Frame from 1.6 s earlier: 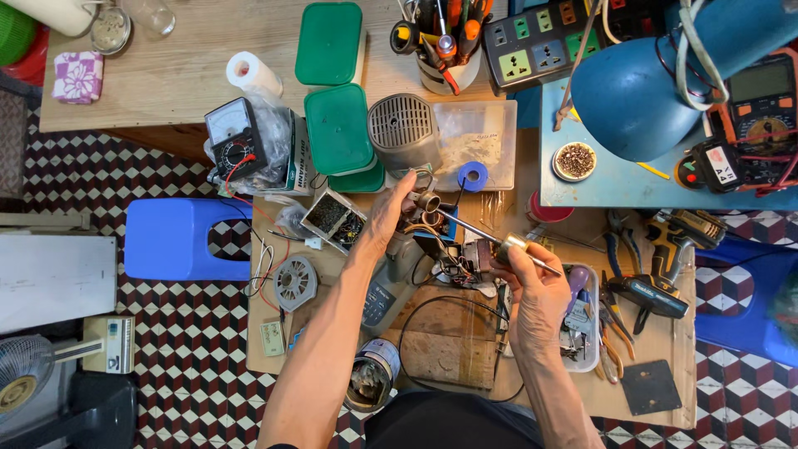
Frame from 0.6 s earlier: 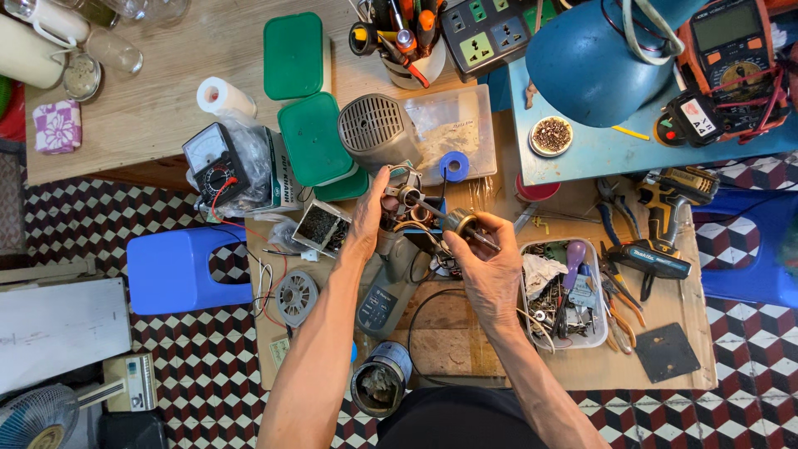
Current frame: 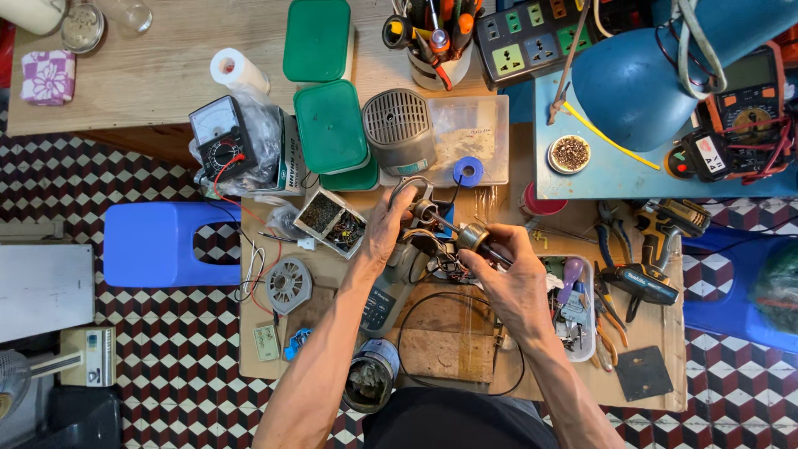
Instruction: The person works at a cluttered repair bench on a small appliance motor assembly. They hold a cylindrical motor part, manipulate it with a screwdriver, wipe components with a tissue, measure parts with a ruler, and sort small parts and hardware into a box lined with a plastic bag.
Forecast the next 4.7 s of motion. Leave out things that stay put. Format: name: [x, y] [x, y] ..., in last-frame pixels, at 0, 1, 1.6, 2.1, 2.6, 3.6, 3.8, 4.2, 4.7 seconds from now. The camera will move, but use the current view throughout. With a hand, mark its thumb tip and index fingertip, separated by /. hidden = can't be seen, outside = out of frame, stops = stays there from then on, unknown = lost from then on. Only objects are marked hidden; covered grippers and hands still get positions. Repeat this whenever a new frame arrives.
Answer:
left hand: [408, 190]/[416, 182] [440, 210]/[411, 186] [446, 208]/[452, 208] [447, 208]/[451, 209] [447, 208]/[451, 205] [444, 211]/[435, 192] [444, 211]/[435, 191] [428, 202]/[416, 186] [424, 203]/[412, 186]
right hand: [464, 255]/[484, 233] [475, 243]/[485, 232] [473, 244]/[485, 234] [476, 242]/[488, 231] [474, 242]/[486, 228] [475, 240]/[486, 225] [469, 242]/[484, 224] [468, 247]/[487, 225] [470, 259]/[488, 232]

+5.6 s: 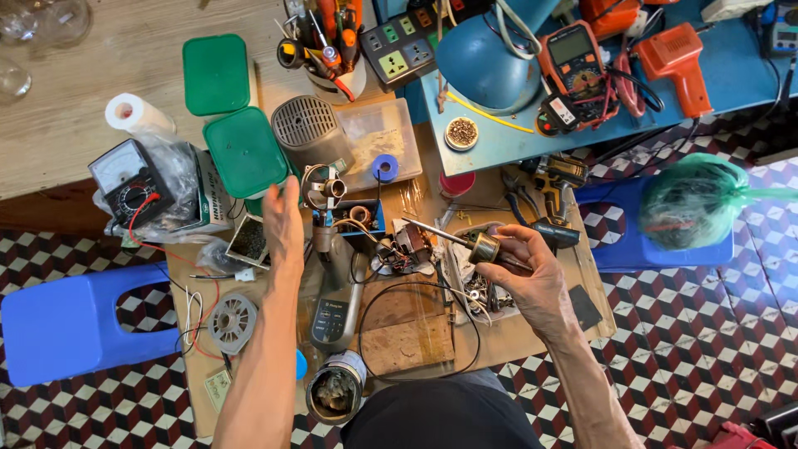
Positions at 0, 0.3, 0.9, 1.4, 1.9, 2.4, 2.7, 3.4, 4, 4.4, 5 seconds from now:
metal motor rotor with shaft: [484, 248] [483, 255] [433, 255] [440, 245] [465, 227] [485, 225] [495, 225] [494, 220] [506, 222] [495, 216] [494, 221]
crumpled white tissue: [464, 264] [464, 264] [464, 264] [457, 259] [504, 179] [534, 176] [542, 196] [558, 189] [565, 193] [565, 175] [554, 184]
left hand: [289, 176]/[277, 177] [470, 301]/[468, 235] [415, 254]/[433, 252] [442, 250]/[442, 234] [477, 241]/[450, 225] [487, 236]/[487, 227] [505, 245]/[490, 209] [511, 236]/[493, 205] [519, 244]/[499, 203] [512, 239]/[475, 214] [506, 249]/[479, 208]
right hand: [484, 268]/[497, 232] [492, 273]/[497, 237] [464, 259]/[459, 245] [457, 262]/[456, 258] [488, 223]/[487, 221] [505, 218]/[475, 214] [509, 217]/[489, 210] [522, 221]/[502, 218] [522, 217]/[510, 213] [517, 219]/[494, 200] [509, 220]/[490, 195]

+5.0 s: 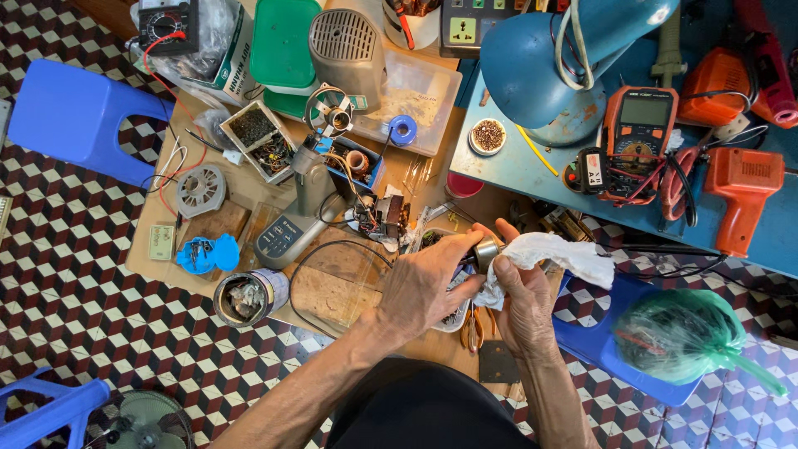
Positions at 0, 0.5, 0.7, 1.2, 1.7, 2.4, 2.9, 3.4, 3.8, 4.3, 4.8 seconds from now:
metal motor rotor with shaft: [486, 252] [477, 209] [484, 194] [490, 192] [484, 198] [485, 238] [395, 242] [386, 251] [400, 247] [417, 271] [430, 269]
crumpled white tissue: [546, 254] [524, 210] [540, 200] [547, 206] [541, 202] [534, 218] [497, 224] [454, 300] [412, 297] [418, 304] [414, 332]
left hand: [480, 283]/[478, 232] [479, 229]/[468, 189] [487, 217]/[476, 173] [487, 204]/[485, 164] [481, 213]/[482, 175] [490, 263]/[491, 218] [413, 253]/[393, 234] [373, 252]/[394, 249] [384, 247]/[406, 251] [404, 275]/[421, 275] [419, 260]/[433, 262]
right hand: [499, 260]/[500, 226] [491, 218]/[493, 194] [499, 205]/[502, 178] [502, 205]/[499, 186] [495, 204]/[499, 185] [497, 231]/[500, 203] [465, 260]/[453, 262] [450, 290]/[449, 295] [430, 280]/[417, 280] [414, 299]/[423, 297] [430, 294]/[436, 292]

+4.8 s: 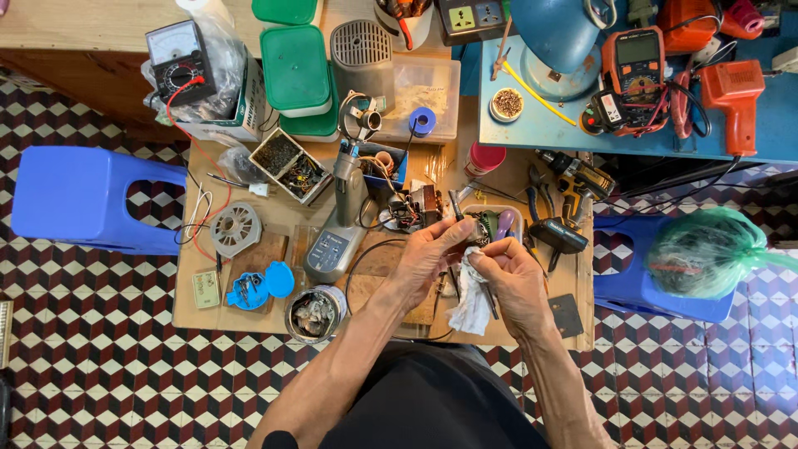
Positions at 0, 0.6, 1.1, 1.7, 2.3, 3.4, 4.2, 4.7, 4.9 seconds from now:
metal motor rotor with shaft: [473, 233] [468, 232] [465, 230] [457, 211] [455, 214] [457, 217] [415, 233] [370, 249] [373, 258]
crumpled white tissue: [471, 297] [488, 284] [482, 279] [491, 288] [494, 281] [504, 269] [474, 258] stops
left hand: [462, 226]/[472, 227] [455, 230]/[472, 226] [455, 226]/[467, 226] [439, 210]/[454, 211] [438, 213]/[455, 215] [439, 206]/[460, 215] [406, 224]/[416, 231] [367, 250]/[369, 247] [372, 257]/[373, 252]
right hand: [477, 257]/[481, 256] [484, 250]/[479, 247] [480, 246]/[474, 244] [490, 252]/[479, 250] [498, 252]/[478, 247] [501, 245]/[500, 240] [476, 263]/[482, 243] [465, 249]/[463, 243] [452, 213]/[456, 210]

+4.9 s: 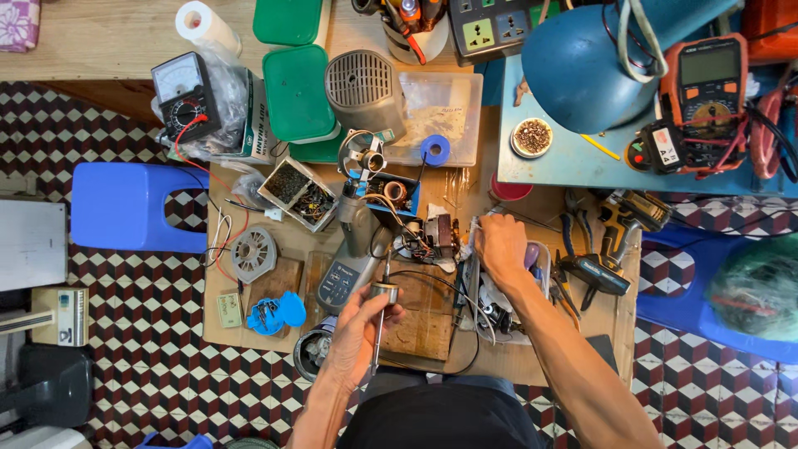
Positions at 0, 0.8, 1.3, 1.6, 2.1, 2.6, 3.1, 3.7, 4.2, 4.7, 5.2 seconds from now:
metal motor rotor with shaft: [383, 294] [419, 270] [401, 273] [401, 269] [476, 234] [519, 195] [507, 186] [513, 179] stops
metal ruler: [471, 262] [471, 262] [478, 256] [479, 247] [551, 217] [569, 190] [585, 185] [612, 195] [561, 175] stops
left hand: [380, 296]/[384, 285] [429, 285]/[408, 253] [410, 289]/[394, 260] [410, 285]/[392, 256] [468, 255]/[470, 223] [512, 215]/[512, 178] [499, 207]/[503, 171] [507, 199]/[512, 164] [506, 200]/[503, 150] stops
right hand: [478, 231]/[482, 227] [514, 229]/[518, 228] [476, 215]/[493, 217] [471, 204]/[482, 205] [554, 242]/[563, 231] [582, 189]/[576, 179] [559, 172]/[555, 167] [634, 192]/[643, 179] [576, 180]/[575, 174] stops

